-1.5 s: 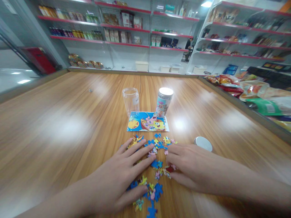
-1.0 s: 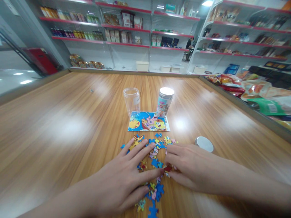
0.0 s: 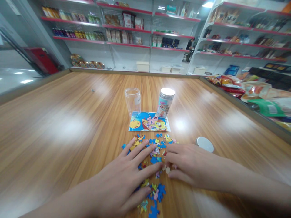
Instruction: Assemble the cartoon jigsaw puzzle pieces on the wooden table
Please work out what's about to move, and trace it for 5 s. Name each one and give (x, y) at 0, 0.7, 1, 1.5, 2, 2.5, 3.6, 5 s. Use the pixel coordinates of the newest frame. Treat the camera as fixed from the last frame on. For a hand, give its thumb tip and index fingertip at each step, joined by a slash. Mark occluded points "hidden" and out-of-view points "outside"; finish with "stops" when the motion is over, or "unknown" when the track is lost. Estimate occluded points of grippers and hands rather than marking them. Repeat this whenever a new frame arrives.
pile of colorful jigsaw pieces: (154, 168) (148, 172) (144, 173) (140, 176) (145, 177) (145, 178) (147, 175) (143, 176)
left hand: (147, 188)/(163, 166) (133, 153)/(146, 148) (133, 146)/(141, 141) (137, 166)/(151, 146) (141, 183)/(153, 145) (138, 181)/(152, 146) (134, 182)/(137, 178) (133, 178)/(144, 170)
right hand: (171, 172)/(172, 169) (165, 162)/(160, 159) (159, 176)/(147, 156) (161, 201)/(139, 179) (164, 206)/(139, 191) (162, 208)/(148, 194) (152, 201)/(153, 182) (155, 189)/(149, 185)

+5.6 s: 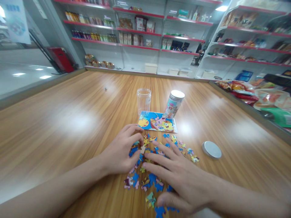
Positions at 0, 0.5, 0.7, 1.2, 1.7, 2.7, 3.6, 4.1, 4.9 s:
pile of colorful jigsaw pieces: (148, 174) (148, 173) (148, 173) (147, 173) (147, 172) (151, 171) (156, 171) stops
left hand: (139, 151)/(142, 148) (143, 152)/(142, 150) (142, 150)/(142, 149) (143, 156)/(143, 152) (144, 153)/(144, 153) (148, 154)/(151, 134) (150, 156)/(153, 136) (147, 155)/(151, 136) (145, 168)/(155, 162)
right hand: (158, 209)/(143, 168) (159, 198)/(148, 167) (159, 184)/(152, 165) (159, 190)/(149, 168) (158, 192)/(149, 170) (159, 169)/(154, 146) (170, 133)/(167, 122) (173, 142)/(165, 129) (165, 159)/(159, 140)

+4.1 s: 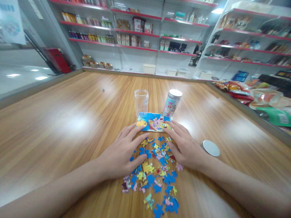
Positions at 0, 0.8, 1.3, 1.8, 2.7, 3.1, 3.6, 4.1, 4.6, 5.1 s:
pile of colorful jigsaw pieces: (155, 171) (155, 172) (155, 173) (157, 174) (156, 173) (153, 178) (155, 170) (155, 179) (151, 171) (156, 171)
left hand: (145, 156)/(149, 136) (143, 169)/(153, 162) (144, 169)/(159, 163) (142, 173)/(162, 167) (147, 179)/(162, 152) (146, 193)/(160, 153) (143, 180)/(157, 149) outside/(143, 156) (148, 205)/(155, 146) (145, 177)/(156, 151)
right hand: (171, 142)/(163, 130) (163, 160)/(157, 140) (162, 162)/(157, 141) (165, 159)/(158, 142) (162, 159)/(156, 137) (158, 176)/(153, 144) (167, 167)/(155, 146) outside/(187, 156) (151, 191)/(158, 147) (174, 160)/(163, 144)

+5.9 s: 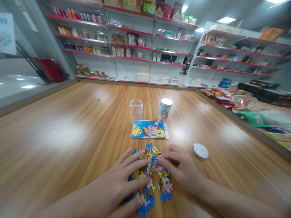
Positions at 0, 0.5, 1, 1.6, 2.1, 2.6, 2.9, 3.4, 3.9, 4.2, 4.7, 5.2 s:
pile of colorful jigsaw pieces: (152, 176) (153, 176) (149, 179) (149, 178) (147, 180) (146, 179) (147, 178) (146, 178) (159, 192) (165, 213) (152, 201) (152, 201)
blue, white and yellow jigsaw piece: hidden hidden hidden hidden hidden outside outside (162, 179) (164, 148) (153, 151) (149, 150) (150, 150)
left hand: (136, 199)/(153, 183) (135, 198)/(152, 186) (132, 179)/(143, 176) (136, 183)/(146, 181) (137, 192)/(147, 180) outside/(151, 182) (141, 212)/(159, 175) (145, 191)/(153, 152) outside/(176, 175) outside/(186, 212) (143, 156)/(148, 155) (143, 159)/(151, 156)
right hand: (162, 160)/(160, 165) (161, 162)/(157, 166) (168, 165)/(156, 163) (157, 172)/(154, 166) (162, 195)/(163, 196) (166, 200)/(159, 198) outside outside (165, 148)/(168, 149) (154, 149)/(155, 150) (178, 165)/(186, 164) (169, 168)/(181, 170)

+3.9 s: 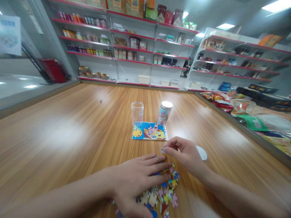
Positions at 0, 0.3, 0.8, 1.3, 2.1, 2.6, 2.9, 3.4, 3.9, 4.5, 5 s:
pile of colorful jigsaw pieces: (158, 193) (164, 213) (151, 201) (151, 201) (151, 201) (140, 210) (148, 209) stops
blue, white and yellow jigsaw piece: (163, 150) (153, 152) (149, 151) stops
left hand: outside/(174, 176) outside/(184, 212) (143, 157)/(148, 156) (143, 160)/(150, 157) (142, 159)/(149, 158) stops
right hand: (165, 150)/(167, 151) (153, 150)/(155, 151) (177, 167)/(185, 166) (169, 170)/(180, 172) (162, 179)/(169, 173) outside/(146, 215) (153, 196)/(156, 197) (172, 161)/(175, 166) (167, 198)/(171, 200) (156, 190)/(159, 189) (156, 177)/(159, 178)

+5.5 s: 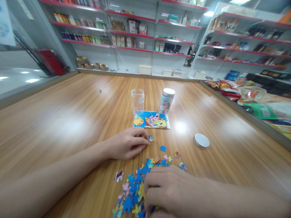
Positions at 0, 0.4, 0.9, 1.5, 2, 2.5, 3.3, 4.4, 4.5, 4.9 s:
pile of colorful jigsaw pieces: (140, 190) (140, 190) (140, 190) (140, 190) (140, 190) (150, 190) (151, 194) (151, 196) (151, 197) (143, 191)
blue jigsaw piece: (163, 148) (163, 148) (163, 148) (162, 151) (158, 158) hidden hidden hidden hidden hidden
left hand: (143, 146)/(151, 146) (144, 147)/(151, 146) (143, 146)/(151, 146) (143, 146)/(150, 147) (144, 148)/(152, 148) (144, 159)/(151, 159) (145, 161)/(151, 158) outside/(174, 157) outside/(175, 161) (128, 216)/(165, 150)
right hand: outside/(152, 213) (168, 142)/(170, 145) (179, 149)/(172, 151) (170, 154)/(173, 159) (162, 161)/(160, 158) (169, 181)/(155, 159) (178, 204)/(150, 160) (163, 210)/(146, 158) unknown

